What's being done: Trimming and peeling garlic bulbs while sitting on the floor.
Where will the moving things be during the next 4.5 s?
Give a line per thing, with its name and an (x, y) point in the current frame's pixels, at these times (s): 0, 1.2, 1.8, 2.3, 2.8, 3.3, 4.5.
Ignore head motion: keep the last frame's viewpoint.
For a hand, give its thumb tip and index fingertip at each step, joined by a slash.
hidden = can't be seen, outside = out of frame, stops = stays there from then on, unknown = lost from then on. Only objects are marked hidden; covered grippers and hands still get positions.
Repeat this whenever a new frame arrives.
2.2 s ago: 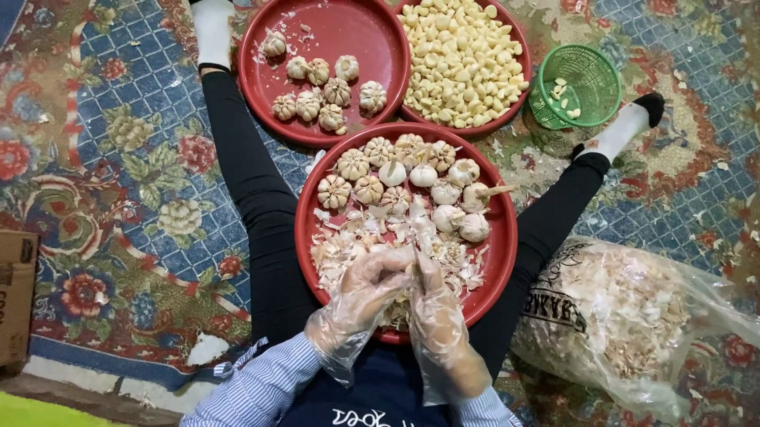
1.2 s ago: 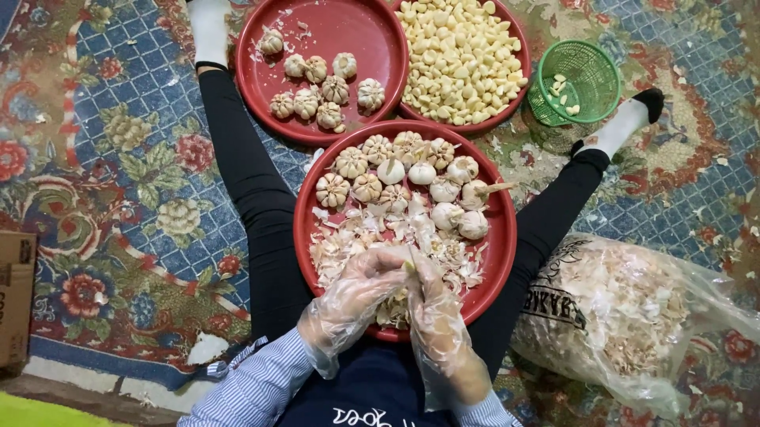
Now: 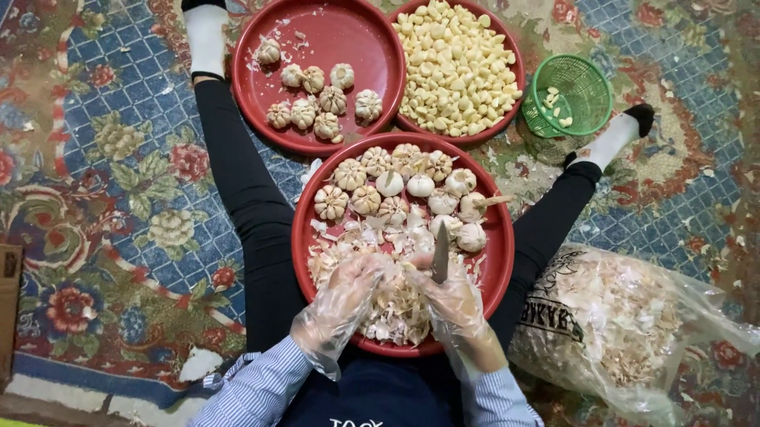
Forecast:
small paring knife: (441, 254) hidden hidden hidden hidden (442, 256) (424, 267)
garlic clove: hidden (421, 202) (421, 202) hidden hidden hidden (413, 266)
left hand: (383, 272)/(387, 274) (383, 262)/(388, 250) (394, 244)/(397, 243) (374, 294)/(428, 216) (399, 225)/(413, 217) (376, 271)/(425, 257) (407, 285)/(423, 280)
right hand: (407, 281)/(411, 268) (419, 242)/(414, 221) (431, 265)/(436, 239) (431, 276)/(432, 266) (458, 281)/(451, 257) (428, 270)/(433, 247) (415, 285)/(409, 265)

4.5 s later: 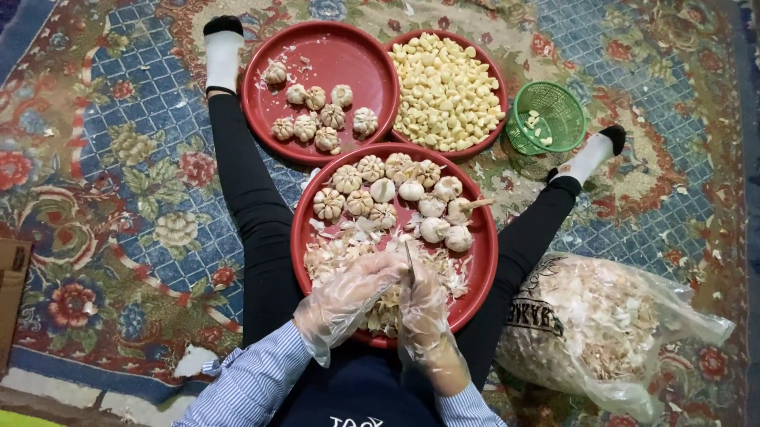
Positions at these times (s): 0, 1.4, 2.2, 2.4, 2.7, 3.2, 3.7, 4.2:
small paring knife: (410, 262) (398, 271) (428, 260) (405, 254) (397, 270) (398, 271) (396, 281) (414, 261)
garlic clove: (400, 266) (391, 271) (399, 265) (399, 265) (393, 272) (395, 277) (396, 280) (398, 284)
left hand: (394, 276)/(409, 274) (385, 281)/(392, 272) (398, 277)/(406, 268) (397, 277)/(399, 264) (390, 280)/(395, 267) (390, 277)/(399, 272) (395, 281)/(396, 288) (396, 289)/(401, 261)
right hand: (401, 279)/(396, 260) (405, 288)/(403, 252) (420, 284)/(424, 259) (401, 291)/(402, 252) (379, 301)/(391, 249) (398, 297)/(387, 276) (373, 259)/(370, 240) (430, 289)/(421, 260)

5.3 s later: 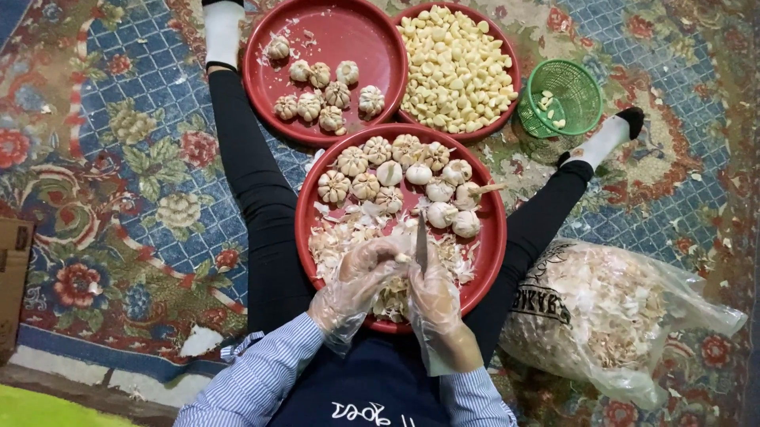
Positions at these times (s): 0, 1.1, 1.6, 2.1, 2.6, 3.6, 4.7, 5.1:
small paring knife: (422, 243) (442, 250) (408, 256) (410, 248) (414, 250) (452, 243) (405, 252) (434, 239)
left hand: (398, 270)/(402, 259) (408, 254)/(412, 246) (389, 265)/(403, 233) (396, 256)/(397, 240) (402, 253)/(403, 249) (408, 257)/(409, 253) (405, 271)/(403, 260) (395, 266)/(395, 256)
right hand: (401, 264)/(409, 238) (414, 268)/(434, 243) (401, 276)/(401, 246) (408, 271)/(413, 227) (405, 274)/(405, 241) (433, 262)/(438, 243) (399, 282)/(405, 239) (414, 264)/(422, 244)

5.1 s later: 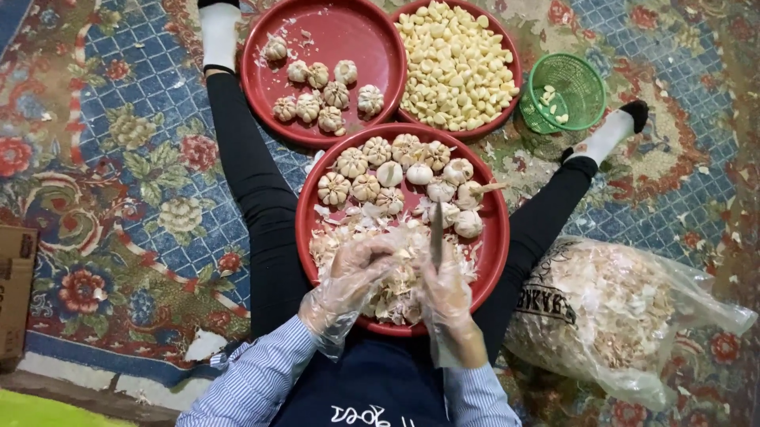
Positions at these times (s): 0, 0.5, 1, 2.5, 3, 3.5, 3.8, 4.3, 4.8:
small paring knife: (436, 236) (401, 251) (434, 241) (418, 248) (417, 244) (398, 240) (405, 243) (416, 248) (425, 252)
left hand: (395, 264)/(395, 254) (400, 265)/(398, 253) (394, 263)/(395, 248) (404, 271)/(405, 245) (400, 264)/(407, 229) (396, 250)/(411, 233) stops
right hand: (415, 261)/(423, 241) (399, 275)/(400, 251) (416, 264)/(415, 241) (409, 284)/(407, 231) (405, 268)/(397, 242) (387, 264)/(382, 236) (391, 264)/(400, 230) (412, 286)/(413, 232) (419, 280)/(421, 229)

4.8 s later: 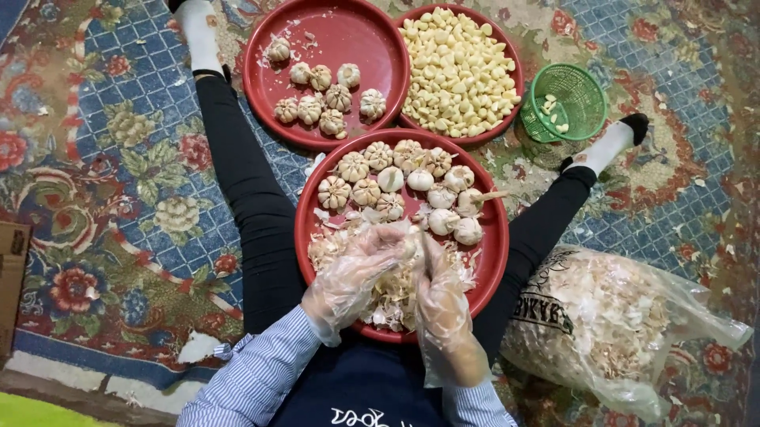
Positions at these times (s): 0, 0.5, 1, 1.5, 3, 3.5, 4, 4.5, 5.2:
small paring knife: (425, 253) (421, 248) (424, 250) (433, 257) (422, 248) (427, 251) (418, 242) (409, 250) (403, 255)
garlic clove: (410, 244) (411, 250) (408, 252) (396, 243) (405, 247) (396, 246) (403, 247) (401, 249) (394, 251)
left hand: (406, 261)/(410, 235) (402, 269)/(403, 234) (411, 268)/(408, 236) (395, 249)/(401, 229) (395, 249)/(397, 245) (390, 244)/(390, 251) (404, 243)/(401, 238) (407, 247)/(408, 234) (401, 267)/(405, 240)
right hand: (419, 281)/(421, 230) (406, 272)/(410, 234) (412, 277)/(414, 244) (418, 271)/(427, 237) (411, 272)/(411, 237) (414, 264)/(425, 231) (407, 268)/(422, 239) (399, 280)/(404, 237) (381, 276)/(395, 236)

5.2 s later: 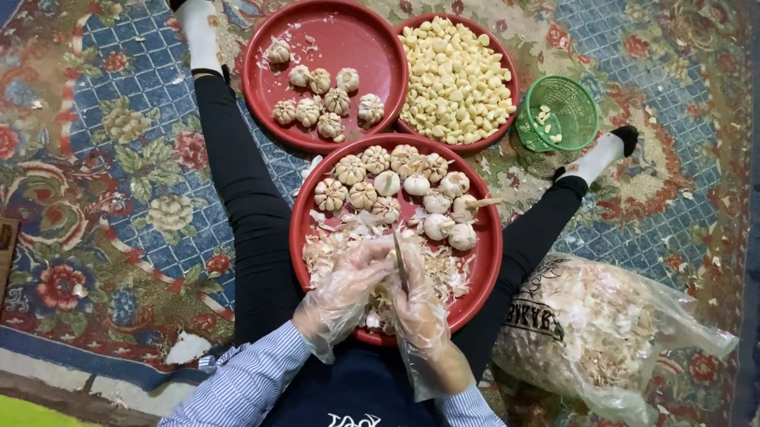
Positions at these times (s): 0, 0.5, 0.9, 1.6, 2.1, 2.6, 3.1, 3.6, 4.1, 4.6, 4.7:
small paring knife: (400, 261) (418, 260) (433, 260) (442, 266) (444, 269) (449, 260) (413, 260) (416, 255) (411, 263) (413, 263) (420, 260)
garlic clove: (392, 257) (396, 261) (403, 262) (407, 265) (406, 264) (399, 256) (400, 260) stops
left hand: (399, 273)/(403, 246) (398, 266)/(396, 256) (415, 263)/(419, 256) (386, 278)/(408, 258) (412, 268)/(421, 249) (396, 263)/(402, 253) (407, 265)/(410, 260) (402, 257)/(402, 254) (394, 262)/(409, 245) (398, 263)/(406, 240) (401, 267)/(406, 239)
right hand: (378, 282)/(393, 242) (406, 276)/(408, 251) (398, 275)/(409, 264) (403, 286)/(410, 267) (398, 283)/(416, 266) (408, 277)/(420, 269) (387, 280)/(402, 253) (395, 282)/(399, 254) (393, 286)/(410, 247) (396, 287)/(415, 241) (401, 277)/(418, 241)

